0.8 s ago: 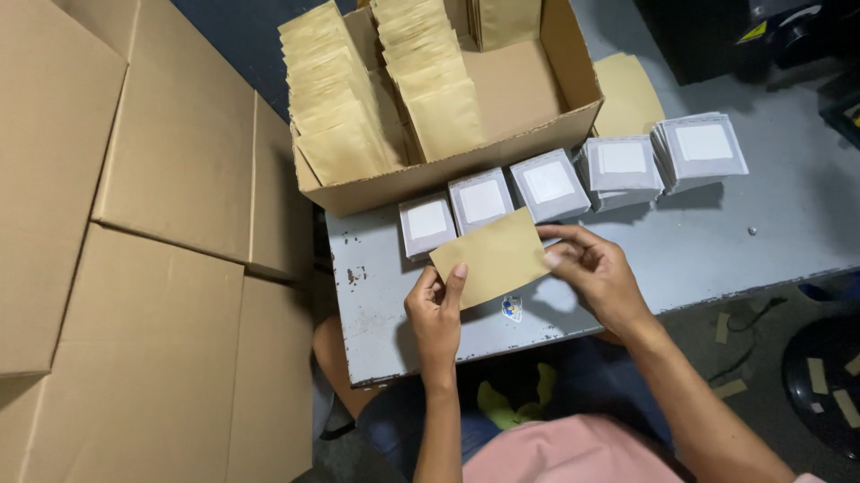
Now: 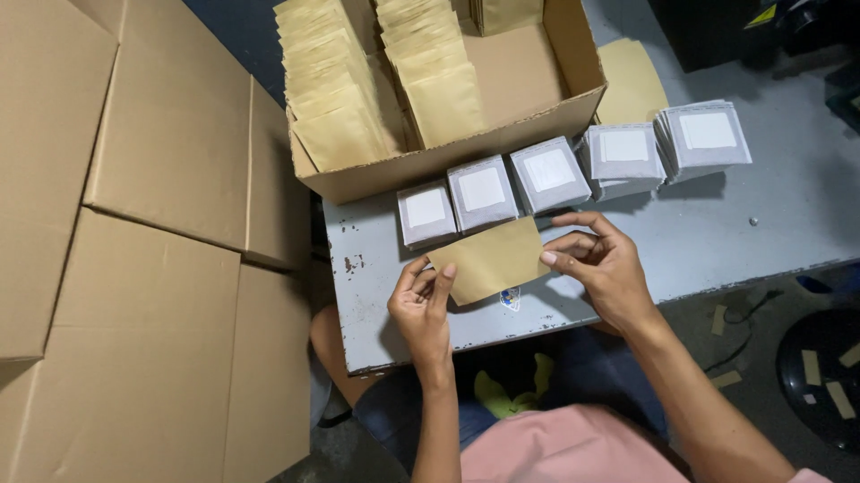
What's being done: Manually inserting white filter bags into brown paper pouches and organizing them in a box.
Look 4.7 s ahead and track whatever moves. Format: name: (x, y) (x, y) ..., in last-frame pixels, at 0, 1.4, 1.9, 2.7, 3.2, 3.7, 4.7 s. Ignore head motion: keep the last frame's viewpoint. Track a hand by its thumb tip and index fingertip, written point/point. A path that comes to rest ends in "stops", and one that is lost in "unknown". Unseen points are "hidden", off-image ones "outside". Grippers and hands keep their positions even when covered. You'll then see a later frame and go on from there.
brown paper pouch: (489, 260) (501, 269) (511, 261) (509, 268) (510, 268) (482, 283) (328, 301)
left hand: (450, 267)/(434, 255) (468, 270)/(451, 260) (480, 270)/(472, 267) (459, 269)/(473, 264) (463, 276)/(468, 273) (403, 292)/(408, 253) (318, 308)/(282, 299)
right hand: (545, 260)/(555, 221) (536, 269)/(539, 256) (549, 251)/(531, 251) (542, 267)/(526, 270) (551, 255)/(538, 261) (512, 347)/(512, 288) (405, 265)/(391, 252)

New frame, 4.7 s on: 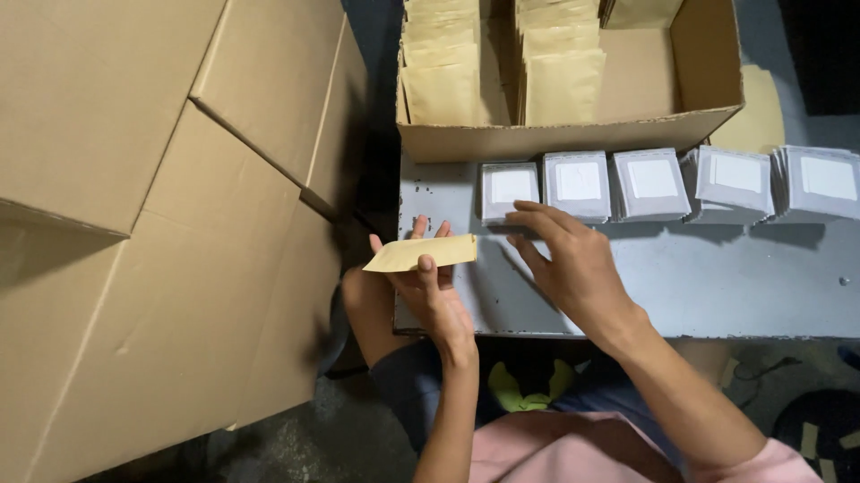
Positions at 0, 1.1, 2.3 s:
brown paper pouch: (423, 252) (433, 251) (494, 255)
white filter bag: (511, 188) (567, 242) (582, 280)
left hand: (423, 255)/(370, 239) (427, 254)/(384, 233) (502, 261)/(435, 229)
right hand: (515, 234)/(506, 218) (620, 244)/(604, 231) (583, 279)/(606, 275)

